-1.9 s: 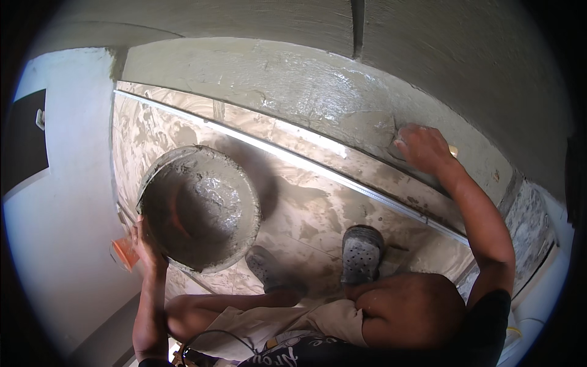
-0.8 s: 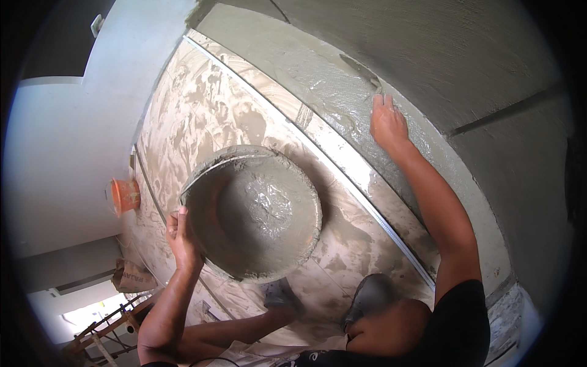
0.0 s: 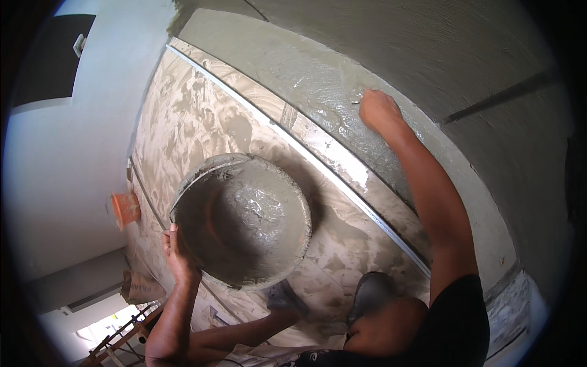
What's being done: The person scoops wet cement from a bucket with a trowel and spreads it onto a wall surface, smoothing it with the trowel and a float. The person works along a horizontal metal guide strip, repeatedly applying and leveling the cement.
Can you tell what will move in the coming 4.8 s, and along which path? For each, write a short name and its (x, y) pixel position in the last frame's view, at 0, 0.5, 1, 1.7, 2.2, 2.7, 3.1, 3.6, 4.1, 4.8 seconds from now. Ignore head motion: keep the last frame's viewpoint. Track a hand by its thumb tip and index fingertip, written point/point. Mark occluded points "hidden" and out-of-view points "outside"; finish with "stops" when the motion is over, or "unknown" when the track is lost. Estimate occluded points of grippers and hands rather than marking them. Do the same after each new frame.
grey cement bucket: (240, 221) (242, 218) (243, 220) (245, 215) (250, 211) (254, 207) (249, 207) (252, 202) (249, 204) (244, 204)
wooden-handled trowel: (354, 96) (352, 102) (328, 85) (334, 95) (342, 110) (350, 115) (365, 134) (409, 154) (386, 150) (403, 174)
left hand: (169, 227)/(177, 230) (170, 220)/(177, 230) (171, 223)/(179, 232) (172, 214)/(178, 224) (177, 201)/(180, 215) (183, 193)/(185, 207) (183, 198)/(187, 211) (185, 187)/(187, 203) (178, 192)/(182, 204) (173, 192)/(178, 203)
right hand: (371, 106)/(368, 106) (367, 102)/(374, 107) (341, 80)/(349, 86) (345, 93)/(352, 97) (358, 114)/(367, 113) (366, 115)/(373, 112) (379, 133)/(386, 128) (423, 165)/(428, 157) (405, 161)/(413, 158) (422, 184)/(428, 179)

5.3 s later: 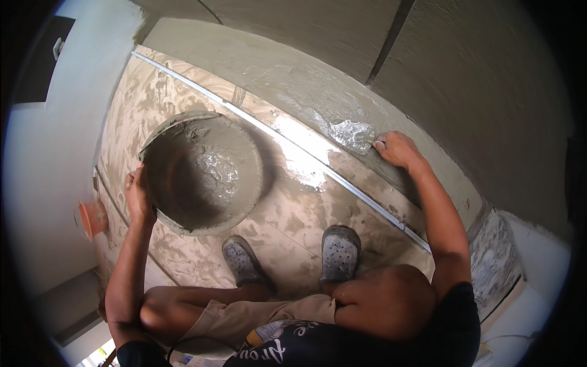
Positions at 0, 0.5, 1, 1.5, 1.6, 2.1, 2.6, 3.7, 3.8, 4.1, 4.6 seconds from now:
grey cement bucket: (201, 173) (196, 174) (187, 174) (185, 173) (184, 174) (182, 174) (183, 172) (184, 167) (183, 167) (188, 167) (189, 169)
wooden-handled trowel: (356, 137) (377, 156) (400, 161) (390, 156) (389, 157) (405, 178) (418, 181) (313, 168) (311, 168) (304, 160) (417, 173)
left hand: (137, 163)/(141, 176) (135, 162)/(140, 169) (128, 165)/(136, 161) (127, 162)/(137, 159) (126, 162)/(136, 159) (125, 164)/(134, 159) (127, 163)/(138, 157) (128, 163)/(133, 153) (127, 164)/(133, 153) (131, 161)/(141, 153) (132, 162)/(140, 157)
right hand: (378, 145)/(384, 146) (400, 162)/(405, 161) (420, 172)/(423, 173) (407, 167)/(410, 165) (406, 168)/(409, 165) (421, 192)/(424, 192) (432, 193)/(436, 194) (335, 200)/(336, 195) (330, 200)/(332, 195) (323, 194)/(325, 190) (425, 193)/(430, 191)

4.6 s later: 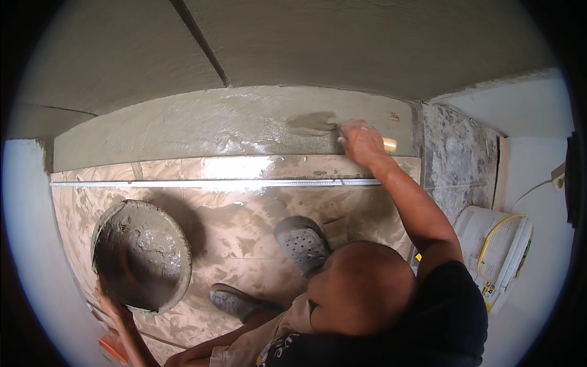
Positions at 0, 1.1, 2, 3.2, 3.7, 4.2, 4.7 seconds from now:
grey cement bucket: (142, 256) (139, 258) (138, 260) (152, 245) (161, 246) (158, 243) (157, 242)
wooden-handled trowel: (321, 127) (374, 125) (357, 130) (222, 202) (195, 219) (173, 233) (201, 211)
left hand: (99, 280)/(102, 271) (97, 284)/(98, 272) (96, 282)/(97, 272) (98, 257)/(105, 271) (106, 250)/(111, 271) (102, 243)/(107, 260) (100, 244)/(105, 260)
right hand: (341, 139)/(345, 133) (396, 134)/(399, 132) (363, 134)/(367, 132) (259, 205)/(263, 200) (205, 230)/(208, 228) (191, 237)/(199, 230) (230, 221)/(236, 214)

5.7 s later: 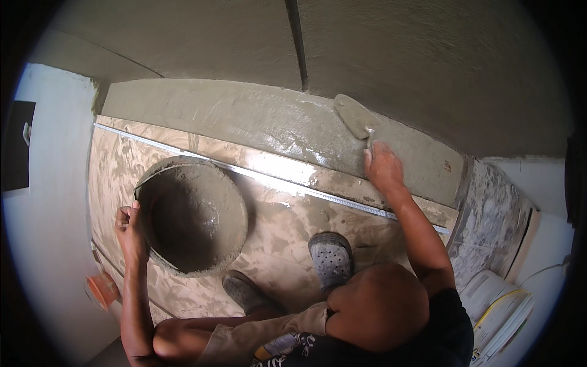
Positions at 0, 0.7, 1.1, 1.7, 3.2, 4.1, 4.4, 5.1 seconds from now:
grey cement bucket: (191, 216) (182, 216) (181, 218) (186, 218) (174, 224) (133, 246) stops
wooden-handled trowel: (358, 119) (384, 139) (418, 156) (326, 146) (142, 246) (142, 246) (142, 246) hidden
left hand: (132, 202)/(132, 215) (122, 203)/(125, 218) (121, 205)/(126, 220) (126, 208)/(129, 221) (129, 231)/(136, 235) (165, 295)/(151, 286) (193, 228)/(182, 214) (299, 205)/(299, 194)
right hand: (367, 152)/(373, 148) (393, 156)/(396, 159) (420, 172)/(421, 176) (323, 141)/(329, 147) (301, 240)/(305, 238) (312, 246)/(329, 249) (323, 259)/(342, 260) (305, 323)/(308, 311)

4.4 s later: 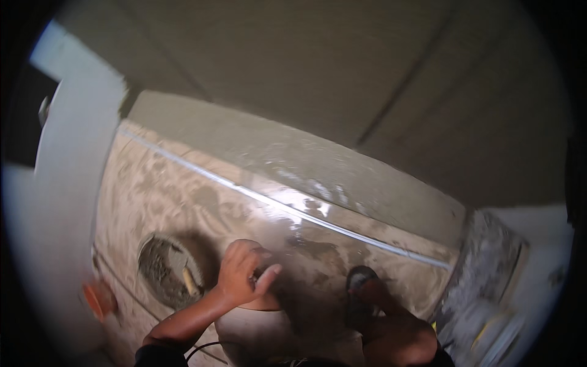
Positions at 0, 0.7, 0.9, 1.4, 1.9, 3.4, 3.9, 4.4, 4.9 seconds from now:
left hand: (275, 267)/(268, 255) (350, 248)/(351, 240) (349, 300)/(358, 292) (354, 301)/(361, 297) (360, 296)/(367, 293) outside (199, 351)/(227, 329) (182, 357)/(213, 340) outside/(213, 359)
right hand: (351, 294)/(365, 295) (338, 348)/(338, 338) (320, 357)/(320, 347) outside outside outside outside outside outside

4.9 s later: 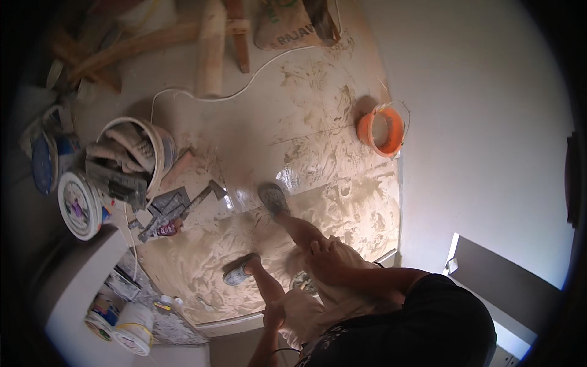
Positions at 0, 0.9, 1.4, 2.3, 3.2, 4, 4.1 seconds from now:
rectangular plastering float: hidden (396, 152) (396, 144) (379, 165) (243, 289) (190, 283) (194, 280)
left hand: (282, 304)/(276, 305) (289, 279)/(270, 271) (324, 277)/(300, 277) (346, 209)/(347, 209) (231, 282)/(236, 279) (223, 276)/(224, 269) (226, 274)/(227, 266)
right hand: (310, 267)/(310, 253) (383, 197)/(382, 196) (386, 154)/(382, 152) (385, 172)/(373, 168) (259, 260)/(246, 263) (221, 276)/(206, 275) (225, 275)/(211, 274)

